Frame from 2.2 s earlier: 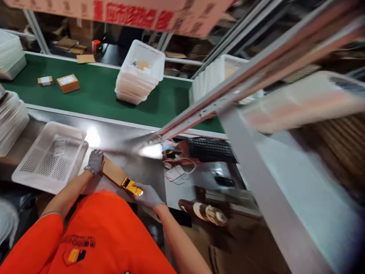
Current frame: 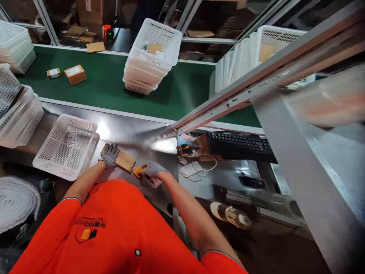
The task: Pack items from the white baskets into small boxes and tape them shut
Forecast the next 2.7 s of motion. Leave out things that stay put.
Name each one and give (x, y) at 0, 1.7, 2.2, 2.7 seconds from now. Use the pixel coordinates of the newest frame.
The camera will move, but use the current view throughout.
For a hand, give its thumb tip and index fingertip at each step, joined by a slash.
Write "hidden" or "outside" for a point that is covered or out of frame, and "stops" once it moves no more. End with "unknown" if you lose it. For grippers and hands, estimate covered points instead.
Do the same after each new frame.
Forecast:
yellow tape dispenser: (145, 175) (161, 160) stops
white shipping label: (72, 138) hidden (119, 159) (129, 149)
right hand: (143, 175)/(142, 175) (128, 154)/(130, 150) unknown

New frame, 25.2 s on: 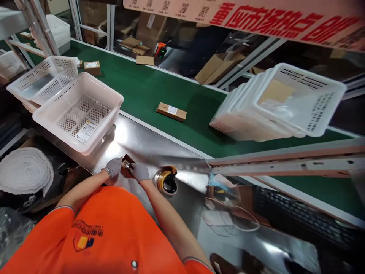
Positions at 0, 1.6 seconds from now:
left hand: (120, 163)/(122, 158) (126, 168)/(124, 163)

